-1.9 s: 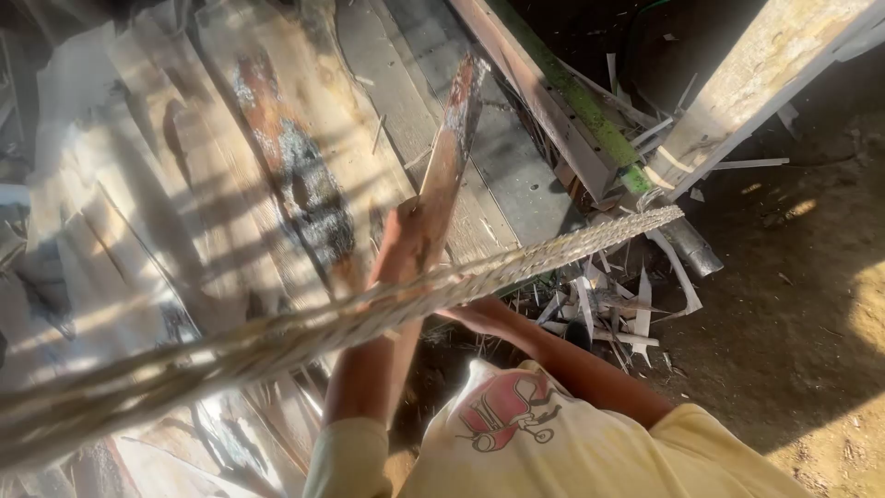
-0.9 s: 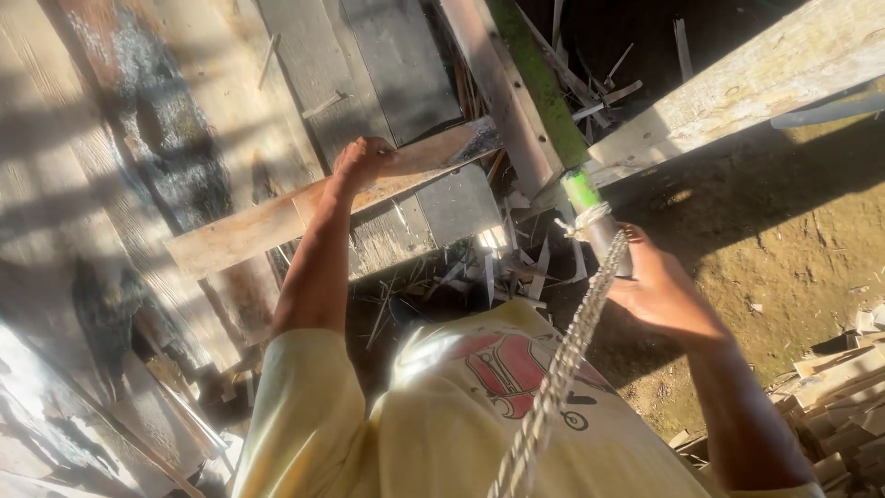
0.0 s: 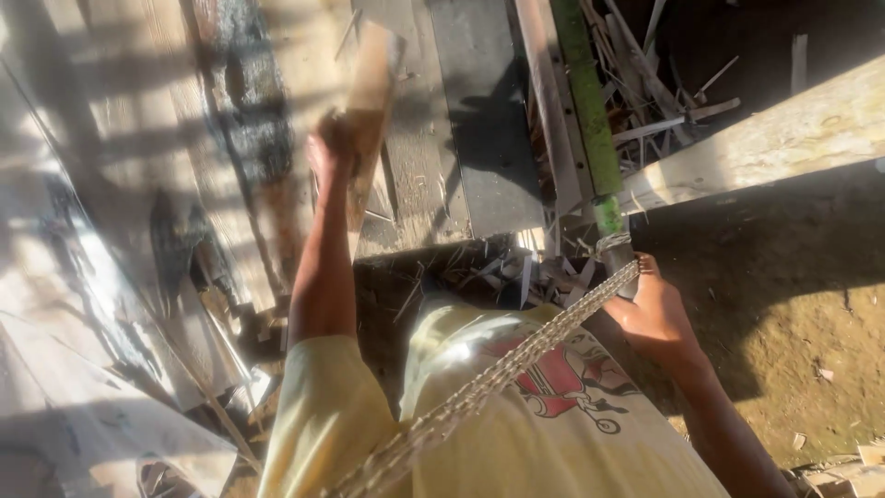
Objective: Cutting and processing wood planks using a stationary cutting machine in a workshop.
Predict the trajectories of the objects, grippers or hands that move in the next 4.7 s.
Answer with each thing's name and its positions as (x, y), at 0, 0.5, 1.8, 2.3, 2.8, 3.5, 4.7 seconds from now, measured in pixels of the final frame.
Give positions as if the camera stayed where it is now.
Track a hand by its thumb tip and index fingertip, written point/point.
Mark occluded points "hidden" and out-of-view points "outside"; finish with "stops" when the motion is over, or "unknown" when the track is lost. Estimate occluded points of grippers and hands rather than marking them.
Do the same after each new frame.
green cutter blade lever: (588, 125) (581, 116) (599, 129) (595, 134) (588, 128) (611, 115) (539, 158)
medium orange-brown wood slat: (362, 131) (345, 147) (453, 149) (410, 201) (370, 185) (399, 147) (417, 161)
left hand: (340, 123)/(340, 117) (381, 280)/(328, 256) (421, 237)/(430, 223) (394, 224)/(413, 235) (377, 199)/(375, 197) (387, 167)/(382, 160) (407, 266)/(384, 255)
right hand: (600, 292)/(619, 263) (603, 296)/(622, 269) (599, 297)/(620, 265) (605, 302)/(623, 264) (606, 304)/(627, 267) (635, 310)/(650, 276) (590, 297)/(606, 274)

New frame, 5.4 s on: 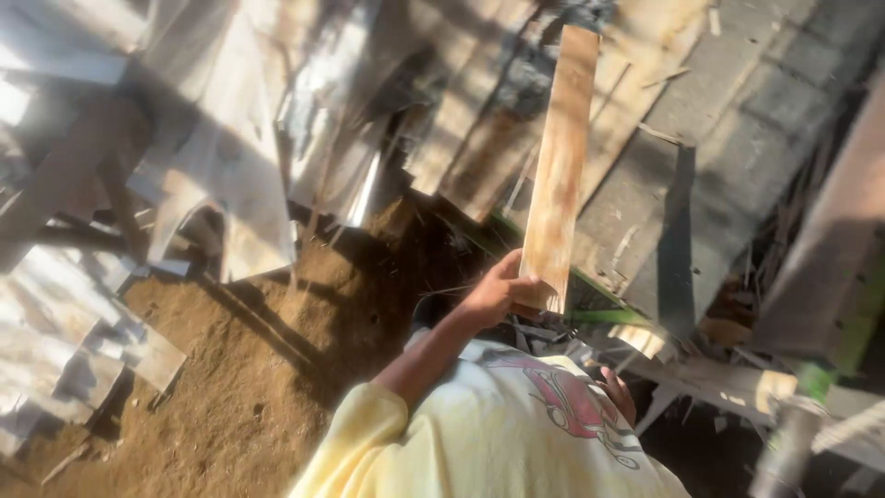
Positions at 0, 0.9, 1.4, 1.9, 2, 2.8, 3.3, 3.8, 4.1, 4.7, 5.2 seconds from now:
green cutter blade lever: (837, 263) (837, 263) (837, 263) (837, 263) (837, 263) outside outside (796, 309) outside outside (865, 367)
short stained wood slat: (602, 139) (602, 139) (603, 140) (576, 195) (589, 214) (635, 229) (652, 232) (653, 244) (660, 223) (672, 263) (698, 268)
left hand: (535, 272)/(538, 251) (371, 186)/(382, 172) (399, 247)/(407, 238) (481, 238)/(486, 229) (519, 244)/(520, 237) (604, 192)/(606, 191) (623, 184)/(637, 191) (627, 199)/(635, 203) (609, 231)/(609, 234) (618, 290)/(622, 287) (652, 302)/(660, 282)
right hand: (610, 375)/(598, 371) (484, 231)/(495, 222) (542, 188)/(579, 188) (525, 248)/(536, 238) (527, 272)/(532, 257) (680, 429)/(701, 411) (697, 435)/(741, 421) (605, 413)/(633, 410) (659, 442)/(683, 436) (684, 456)/(706, 445) (647, 434)/(674, 425)

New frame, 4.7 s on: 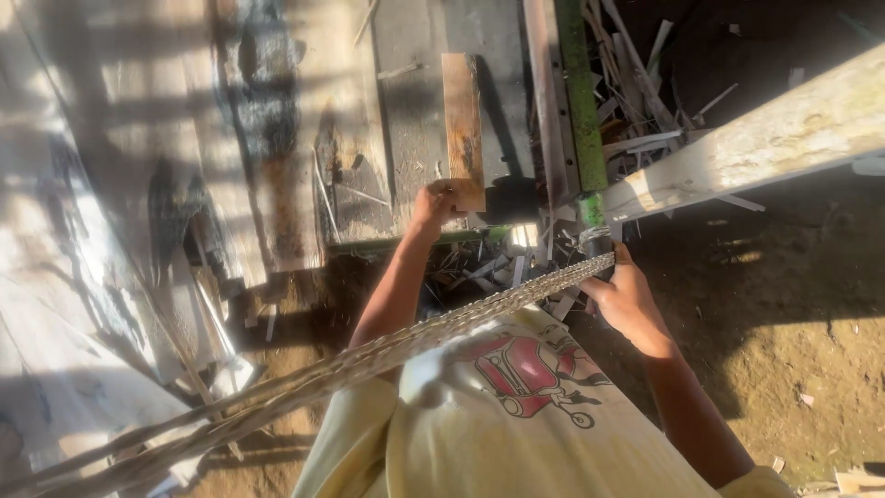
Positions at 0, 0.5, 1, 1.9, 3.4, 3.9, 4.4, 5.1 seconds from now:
green cutter blade lever: (573, 111) (546, 118) (546, 128) (538, 133) hidden (620, 30) stops
short stained wood slat: (463, 131) (490, 108) (493, 102) (497, 105) outside hidden hidden hidden
long bark-edged wood strip: (217, 138) (217, 138) (217, 138) (217, 138) (217, 138) (217, 138) (217, 138) (159, 82)
left hand: (457, 191)/(460, 183) (490, 167)/(481, 147) (495, 154)/(479, 124) (503, 157)/(485, 126) outside (309, 346)/(328, 316) (283, 360)/(310, 330) (294, 371)/(302, 349)
right hand: (576, 273)/(587, 244) (559, 273)/(574, 243) (561, 274)/(570, 242) (552, 273)/(568, 247) (448, 325)/(447, 315) (269, 451)/(272, 443) (271, 411)/(281, 413) (281, 261)/(293, 262)

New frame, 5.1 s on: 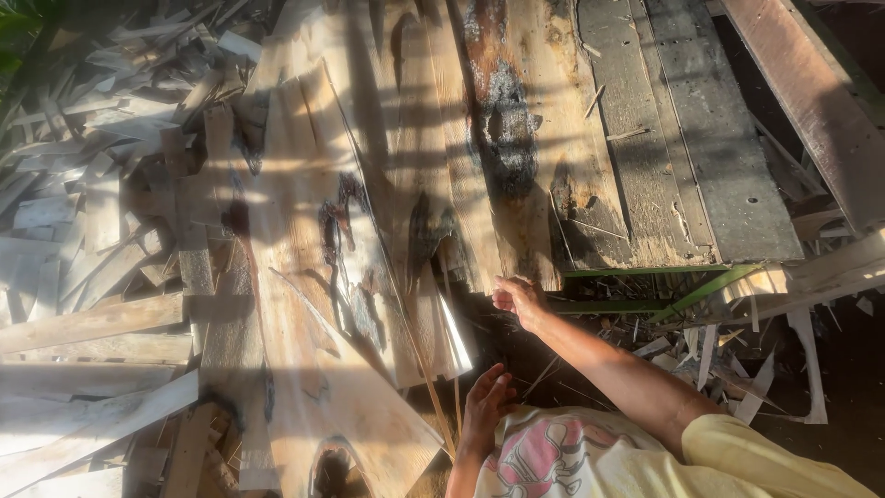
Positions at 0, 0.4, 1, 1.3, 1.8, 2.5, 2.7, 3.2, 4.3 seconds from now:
green cutter blade lever: (816, 104) (816, 104) (816, 104) (816, 104) (816, 104) (844, 129) (864, 111) (845, 124) outside
long bark-edged wood strip: (456, 131) (470, 150) (612, 164) (688, 111) (738, 115) (740, 125) (749, 118) (750, 128) (751, 143)
left hand: (504, 378)/(502, 366) (493, 327)/(500, 319) (652, 250)/(645, 241) (735, 219)/(730, 214) (737, 253)/(713, 228) (745, 245)/(723, 214) (752, 232)/(729, 202) (745, 227)/(725, 201) (744, 266)/(725, 235)
right hand: (496, 280)/(501, 285) (535, 294)/(541, 291) (712, 365)/(715, 327) (755, 339)/(753, 316) (780, 293)/(759, 303) outside outside outside outside

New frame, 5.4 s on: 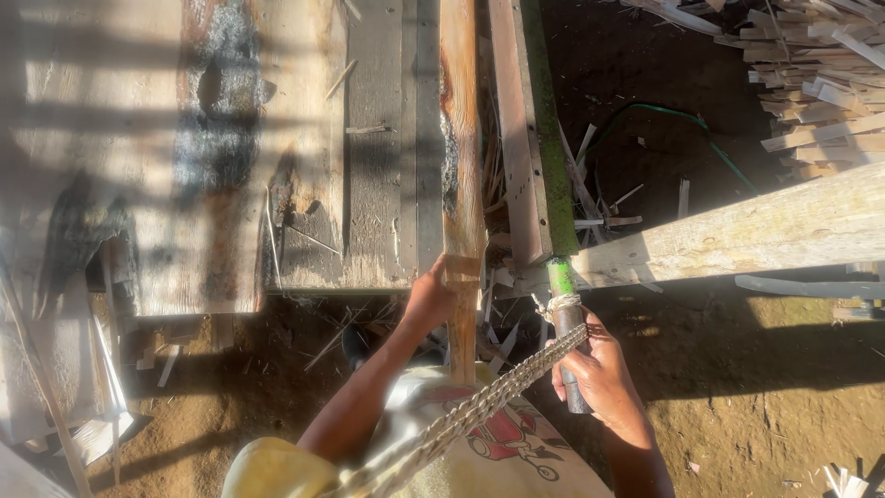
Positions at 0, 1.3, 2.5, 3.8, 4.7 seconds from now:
green cutter blade lever: (539, 152) (524, 171) (529, 186) (547, 187) (547, 187)
long bark-edged wood strip: (462, 159) (465, 167) (470, 186) (445, 205) (430, 210)
thin wood splinter: hidden hidden hidden (481, 197) (524, 278)
left hand: (450, 291)/(441, 251) (451, 270)/(448, 236) (454, 240)/(443, 211) (422, 284)/(427, 276) (417, 283)/(417, 283)
right hand: (554, 343)/(557, 312) (528, 346)/(534, 316) (537, 346)/(549, 320) (507, 309)/(496, 302) (468, 264)/(467, 266)

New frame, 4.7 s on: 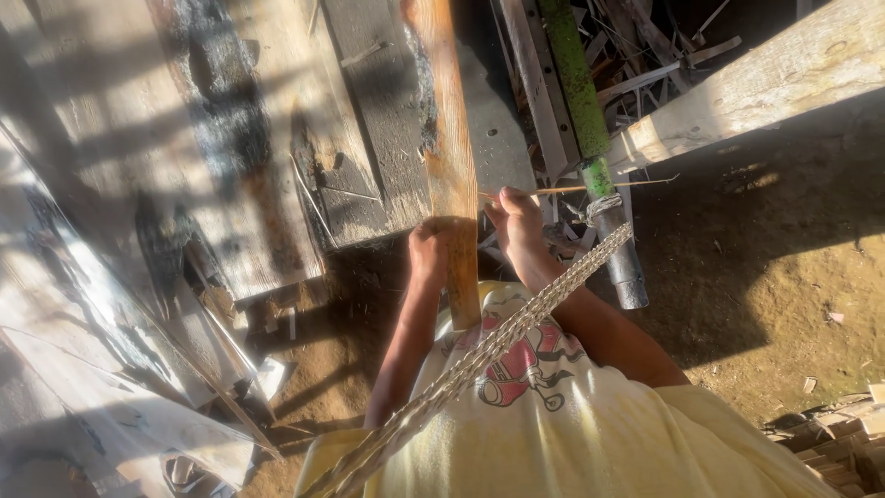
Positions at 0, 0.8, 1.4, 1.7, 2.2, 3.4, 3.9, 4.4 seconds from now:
long bark-edged wood strip: (449, 138) (433, 72) (485, 103) (492, 127) (489, 140) (452, 135) (435, 134) (414, 143)
dark bark strip: hidden hidden hidden (464, 111) (449, 106) (374, 130) (436, 179) (396, 152)
left hand: (454, 222)/(456, 221) (455, 195)/(459, 191) (457, 130)/(449, 115) (475, 122)/(469, 113) (467, 132)/(460, 130) (343, 157)/(345, 148) (402, 167)/(371, 152) (405, 157)/(403, 155)
right hand: (506, 187)/(506, 190) (516, 259)/(531, 230) (552, 269)/(548, 244) (565, 290)/(568, 258) (549, 295)/(558, 270) (566, 286)/(574, 269) (561, 283)/(569, 275) (553, 282)/(565, 271)

